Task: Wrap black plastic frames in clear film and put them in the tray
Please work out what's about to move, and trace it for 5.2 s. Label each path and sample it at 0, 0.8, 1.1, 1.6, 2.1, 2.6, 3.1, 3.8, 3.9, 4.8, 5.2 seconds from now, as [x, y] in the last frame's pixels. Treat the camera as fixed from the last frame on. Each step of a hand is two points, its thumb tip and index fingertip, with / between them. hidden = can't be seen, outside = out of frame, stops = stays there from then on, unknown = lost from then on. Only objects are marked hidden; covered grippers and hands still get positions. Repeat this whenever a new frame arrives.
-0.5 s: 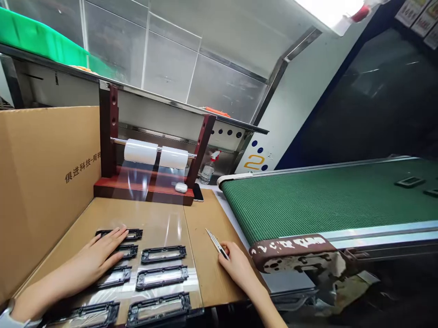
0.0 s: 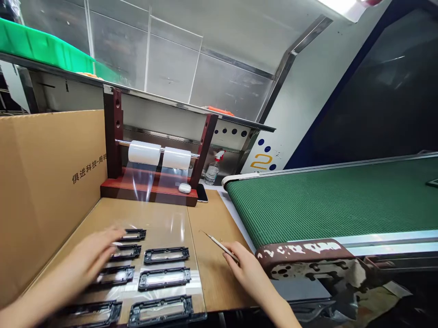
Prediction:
white utility knife: [224, 248] [222, 252] [220, 251] [216, 251] [216, 251] [216, 251] [216, 251] [216, 251] [216, 251] [209, 245] [221, 248]
left hand: [115, 253]/[126, 235] [101, 298]/[118, 275] [86, 215]/[91, 208] [119, 215]/[117, 217] [120, 211]/[119, 218] [119, 211]/[119, 217] [119, 211]/[119, 217] [120, 210]/[121, 214] [120, 210]/[122, 215] [109, 213]/[116, 202] [121, 250]/[127, 230]
right hand: [228, 252]/[219, 245] [225, 257]/[220, 254] unknown

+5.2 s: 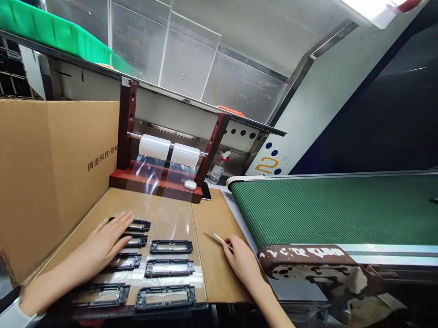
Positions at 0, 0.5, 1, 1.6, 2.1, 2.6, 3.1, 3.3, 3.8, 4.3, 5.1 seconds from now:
white utility knife: [224, 243] [197, 268] hidden hidden hidden hidden hidden hidden [208, 246] [176, 255] [117, 272]
left hand: [129, 237]/[134, 219] [139, 292]/[157, 260] [138, 298]/[158, 258] [138, 296]/[159, 259] [143, 266]/[157, 237] [146, 266]/[159, 237] [146, 267]/[157, 239] [145, 267]/[156, 238] [110, 255]/[124, 227] [58, 294]/[82, 256] [69, 285]/[86, 253]
right hand: [226, 240]/[223, 245] [204, 272]/[194, 263] [166, 286]/[158, 273] [206, 281]/[192, 274] [207, 266]/[196, 259] [170, 257]/[161, 250] [192, 255]/[182, 251] [202, 256]/[192, 251] [219, 253]/[207, 241] [120, 277]/[102, 262] [144, 277]/[123, 264]

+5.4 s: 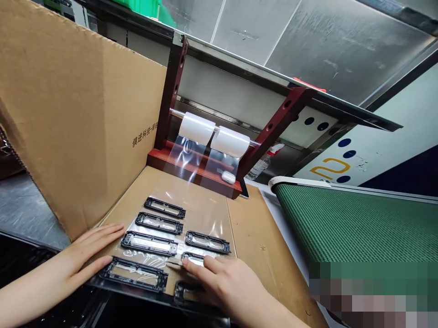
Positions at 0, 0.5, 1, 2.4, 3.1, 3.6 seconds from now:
left hand: [107, 256]/[124, 229] [127, 230]/[136, 214] [128, 229]/[139, 214] [140, 208]/[147, 198] stops
right hand: [198, 282]/[185, 259] [173, 243]/[158, 229] [158, 232]/[146, 223] [180, 220]/[169, 211] [173, 214]/[162, 208] [195, 220]/[183, 216]

